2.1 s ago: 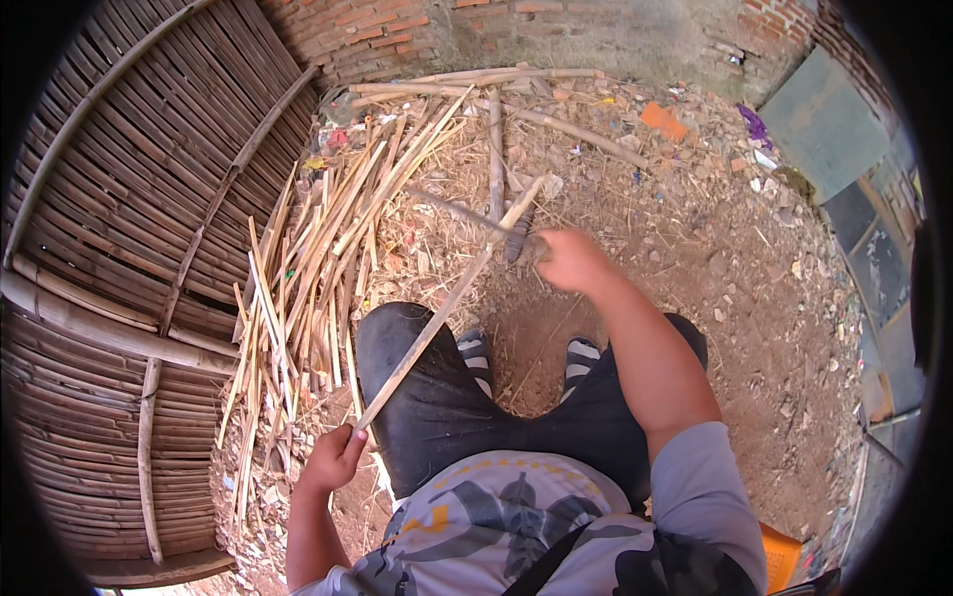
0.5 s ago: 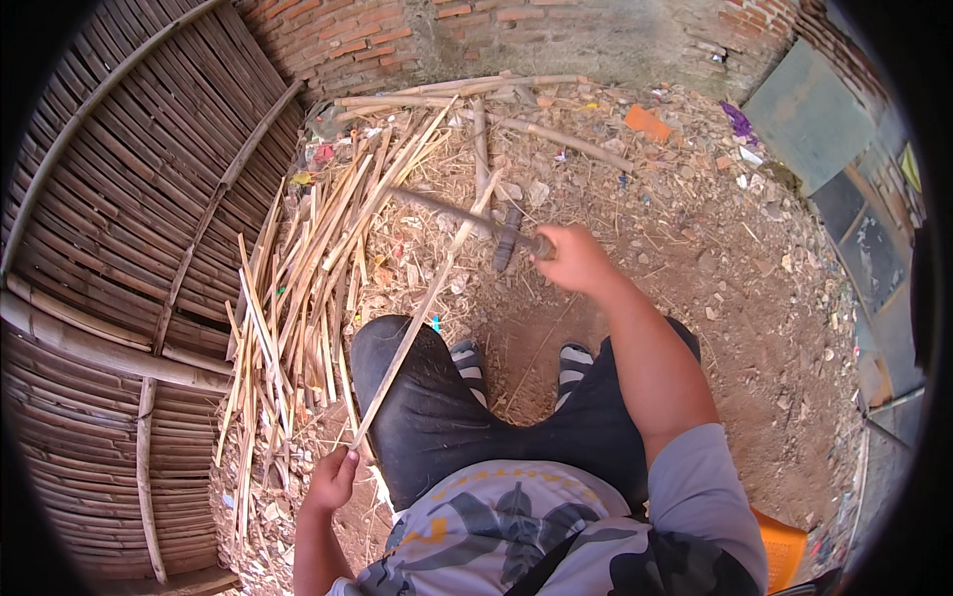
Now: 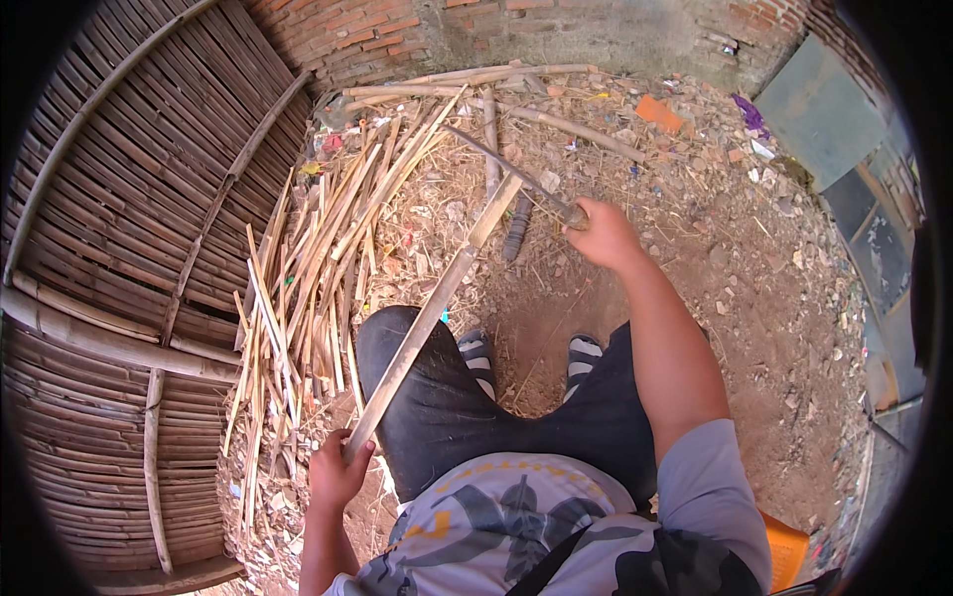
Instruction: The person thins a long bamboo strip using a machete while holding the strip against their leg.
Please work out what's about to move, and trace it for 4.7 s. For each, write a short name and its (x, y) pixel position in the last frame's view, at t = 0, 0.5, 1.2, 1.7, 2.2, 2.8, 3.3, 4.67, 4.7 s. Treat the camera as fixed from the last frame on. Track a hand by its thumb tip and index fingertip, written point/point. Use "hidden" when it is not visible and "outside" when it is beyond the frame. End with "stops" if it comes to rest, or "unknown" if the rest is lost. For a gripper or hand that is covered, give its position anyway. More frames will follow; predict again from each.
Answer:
machete: (520, 176) (442, 305) (444, 265) (456, 242) (422, 326) (509, 194) (448, 268) (448, 249) (442, 255)
left hand: (368, 445)/(350, 444) (376, 447)/(370, 458) (365, 433)/(370, 457) (365, 435)/(371, 463) (370, 436)/(377, 462) (374, 429)/(371, 450) (371, 422)/(379, 454) (368, 436)/(379, 465) (367, 437)/(377, 465)
right hand: (568, 234)/(571, 215) (517, 305)/(515, 285) (515, 289)/(513, 273) (525, 273)/(527, 254) (500, 311)/(505, 298) (548, 249)/(548, 237) (517, 280)/(515, 271) (529, 263)/(529, 255) (523, 266)/(523, 257)

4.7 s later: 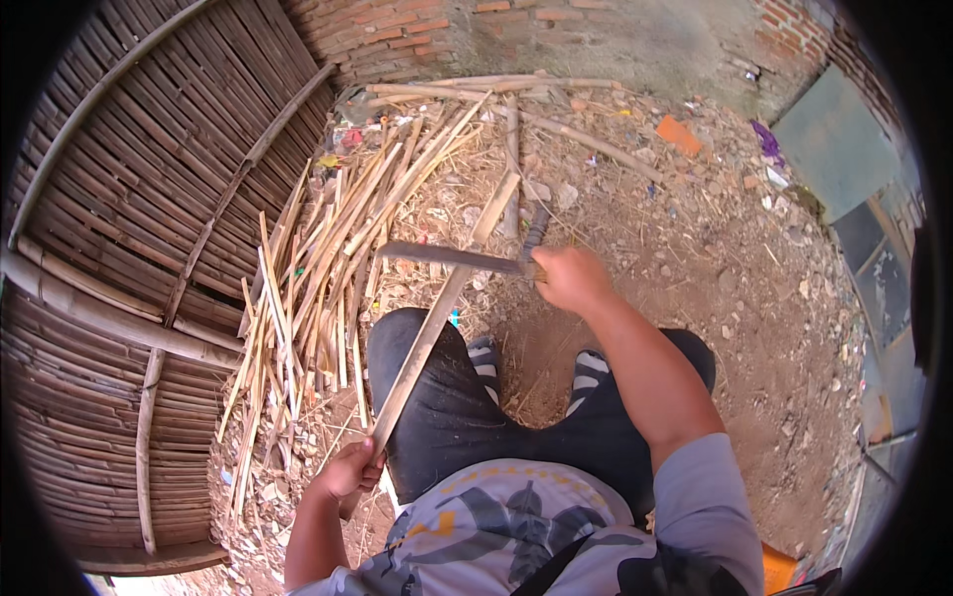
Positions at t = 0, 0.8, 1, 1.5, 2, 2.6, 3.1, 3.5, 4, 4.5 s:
long bamboo strip: (432, 328) (443, 332) (447, 331) (444, 317) (449, 319) (452, 320) (456, 321) (456, 318) (452, 319) (445, 314)
machete: (465, 259) (469, 315) (477, 247) (519, 205) (550, 182) (475, 267) (470, 275) (531, 215) (499, 253) (514, 230)
right hand: (544, 277)/(544, 268) (542, 281)/(543, 274) (555, 268)/(555, 261) (580, 255)/(578, 245) (581, 247)/(583, 239) (549, 291)/(546, 278) (549, 298)/(553, 287) (562, 280)/(570, 268) (545, 294)/(551, 280) (558, 275)/(563, 261)

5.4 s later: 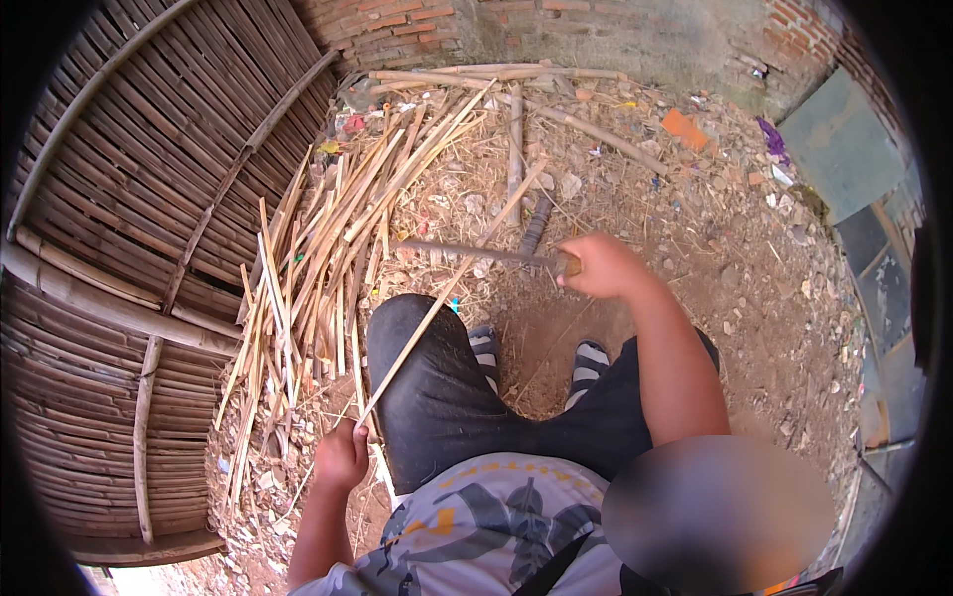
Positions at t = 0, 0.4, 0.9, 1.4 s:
machete: (493, 255) (491, 259) (549, 192) (549, 192)
right hand: (565, 275)/(573, 260) (549, 277)/(550, 264) (569, 253)/(574, 240) (565, 256)/(570, 241)

